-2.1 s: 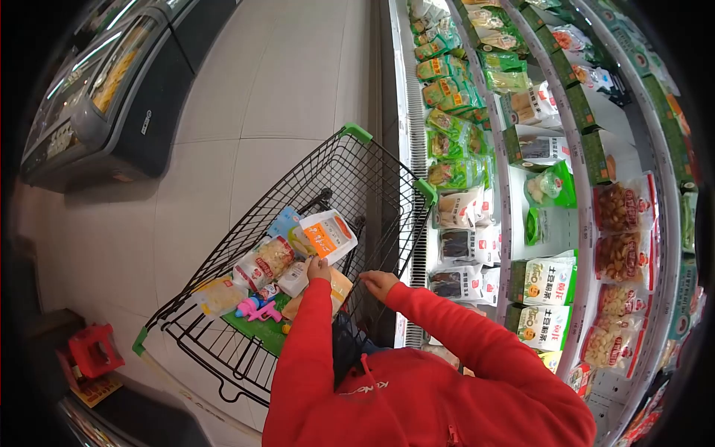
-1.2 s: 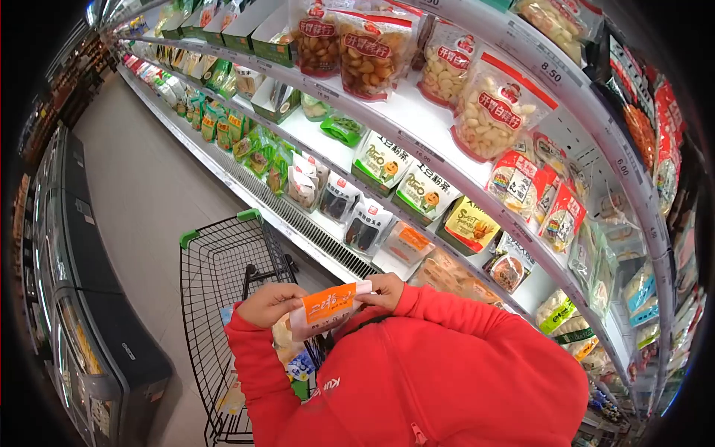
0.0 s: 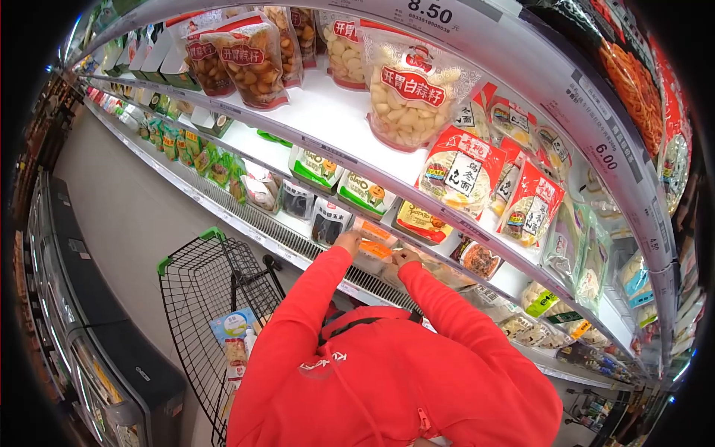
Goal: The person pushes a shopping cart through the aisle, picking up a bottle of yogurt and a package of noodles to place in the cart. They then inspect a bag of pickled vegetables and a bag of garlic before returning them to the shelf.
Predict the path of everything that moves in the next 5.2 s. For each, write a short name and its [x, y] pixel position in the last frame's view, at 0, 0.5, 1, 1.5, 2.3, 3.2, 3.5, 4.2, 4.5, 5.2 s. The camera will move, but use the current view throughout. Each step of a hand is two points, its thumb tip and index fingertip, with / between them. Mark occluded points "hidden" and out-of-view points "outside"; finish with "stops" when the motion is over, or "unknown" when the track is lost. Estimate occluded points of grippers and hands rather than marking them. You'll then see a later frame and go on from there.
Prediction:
black wire shopping cart with green corners: [221, 321] [221, 321] [229, 353] [225, 345] [213, 332] [190, 328] [189, 314] [184, 307] [174, 319] [163, 331]
orange and white noodle package: [373, 255] [364, 255] [359, 257] [359, 257] [367, 245] stops
left hand: [360, 239]/[359, 238] [317, 264]/[313, 250] [301, 371]/[290, 369] [293, 365]/[289, 365] [253, 333]/[251, 334] [257, 352]/[252, 340] [251, 336]/[248, 328] [236, 311]/[228, 300] [259, 324]/[255, 312] [190, 378]/[191, 376]
right hand: [393, 253]/[394, 255] [387, 253]/[389, 252] [368, 285]/[367, 285] [367, 279]/[369, 272] [382, 248]/[382, 242] [369, 285]/[367, 280] [381, 288]/[379, 283] [381, 307]/[383, 305] [352, 302]/[351, 302] [239, 346]/[249, 341]

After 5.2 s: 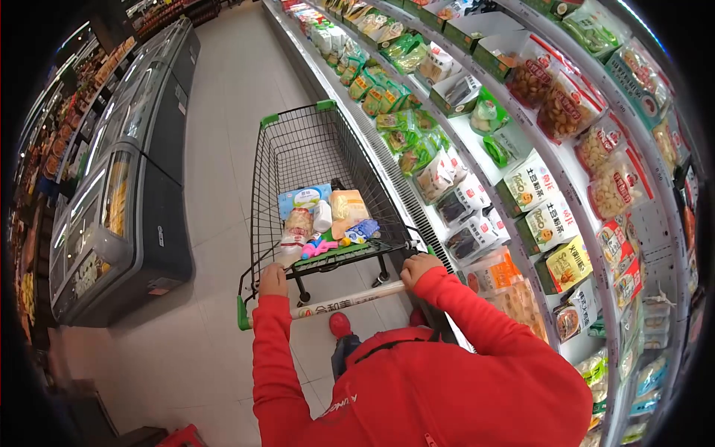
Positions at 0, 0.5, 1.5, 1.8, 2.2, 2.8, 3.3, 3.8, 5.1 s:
black wire shopping cart with green corners: [318, 201] [322, 200] [321, 196] [322, 187] [328, 157] [330, 124] [306, 102] [313, 105] [336, 101]
left hand: [282, 266]/[279, 267] [303, 276]/[293, 272] [328, 277]/[316, 268] [333, 266]/[325, 257] [328, 233]/[320, 226] [304, 186]/[304, 187] [331, 138]/[331, 143] [328, 140]/[329, 142] [353, 128]/[350, 130]
right hand: [402, 270]/[408, 273] [394, 265]/[407, 284] [418, 250]/[422, 261] [420, 237]/[423, 248] [405, 210]/[413, 222] [381, 166]/[387, 177] [366, 131]/[371, 139] [445, 145]/[447, 147] [502, 152]/[509, 154]

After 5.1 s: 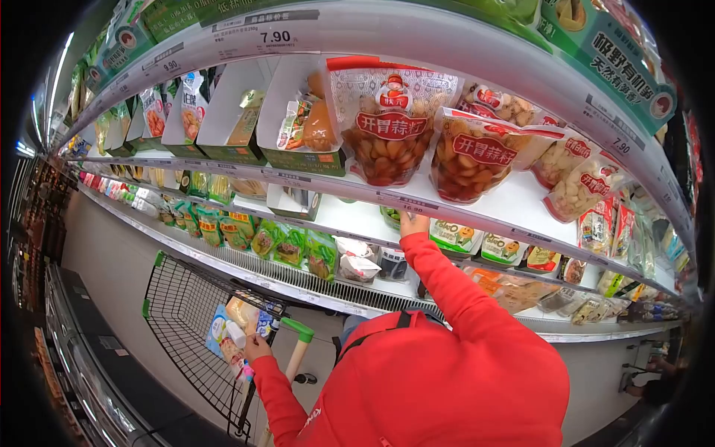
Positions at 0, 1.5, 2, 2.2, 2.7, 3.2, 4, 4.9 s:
black wire shopping cart with green corners: [218, 330] [216, 331] [215, 332] [216, 333] [213, 339] [201, 345] [198, 349] [193, 338]
green bag of pickled garlic: [355, 360] [355, 360] [355, 360] [355, 360] [355, 360] [355, 360] [355, 360] [309, 349]
left hand: [258, 335]/[257, 337] [259, 336]/[259, 337] [259, 335]/[259, 337] [259, 336]/[259, 337] [262, 336]/[262, 337] [263, 338]/[265, 340] [262, 361]/[262, 361] [235, 332]/[240, 329]
right hand: [402, 209]/[410, 203] [445, 191]/[446, 188] [450, 193]/[450, 188] [453, 196]/[452, 192] [401, 259]/[391, 264] [296, 338]/[292, 340] [286, 353]/[280, 349] [284, 353]/[276, 349]

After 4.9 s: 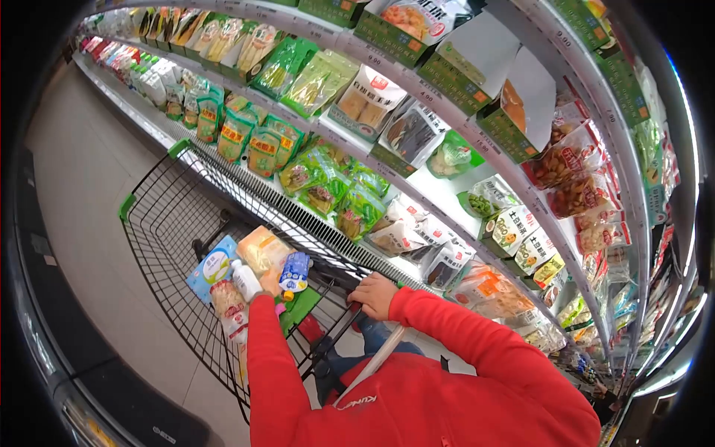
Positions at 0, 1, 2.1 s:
black wire shopping cart with green corners: [240, 268] [278, 350] [301, 333]
green bag of pickled garlic: [295, 310] outside [571, 344]
left hand: [240, 272]/[244, 269] [366, 344]/[379, 337] [398, 294]/[423, 296]
right hand: [365, 306]/[352, 300] [366, 336]/[365, 271] [443, 306]/[437, 276]

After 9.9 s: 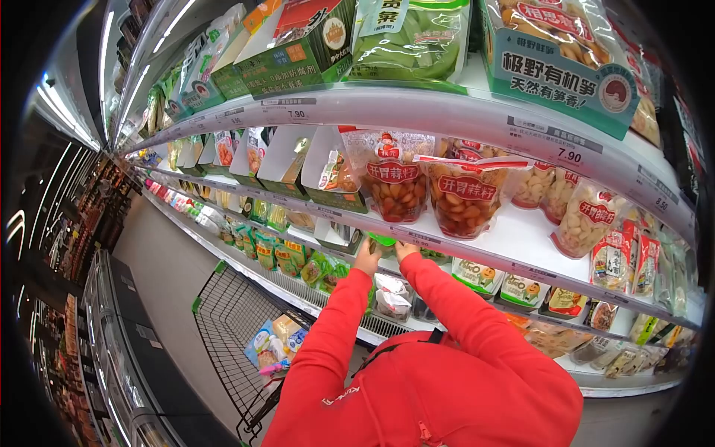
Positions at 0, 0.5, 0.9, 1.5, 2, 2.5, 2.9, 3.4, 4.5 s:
left hand: [382, 251]/[372, 233] [375, 249]/[367, 226] [369, 257]/[365, 240] [331, 304]/[330, 296] [310, 322]/[310, 318] [311, 323]/[311, 319] [333, 255]/[331, 247] [350, 217]/[352, 216] [349, 218]/[348, 218]
right hand: [395, 238]/[395, 233] [389, 231]/[393, 228] [387, 231]/[390, 228] [385, 237]/[392, 230] [382, 242]/[385, 231] [387, 222]/[395, 217] [385, 224]/[393, 220] [386, 227]/[396, 224] [387, 238]/[401, 235]

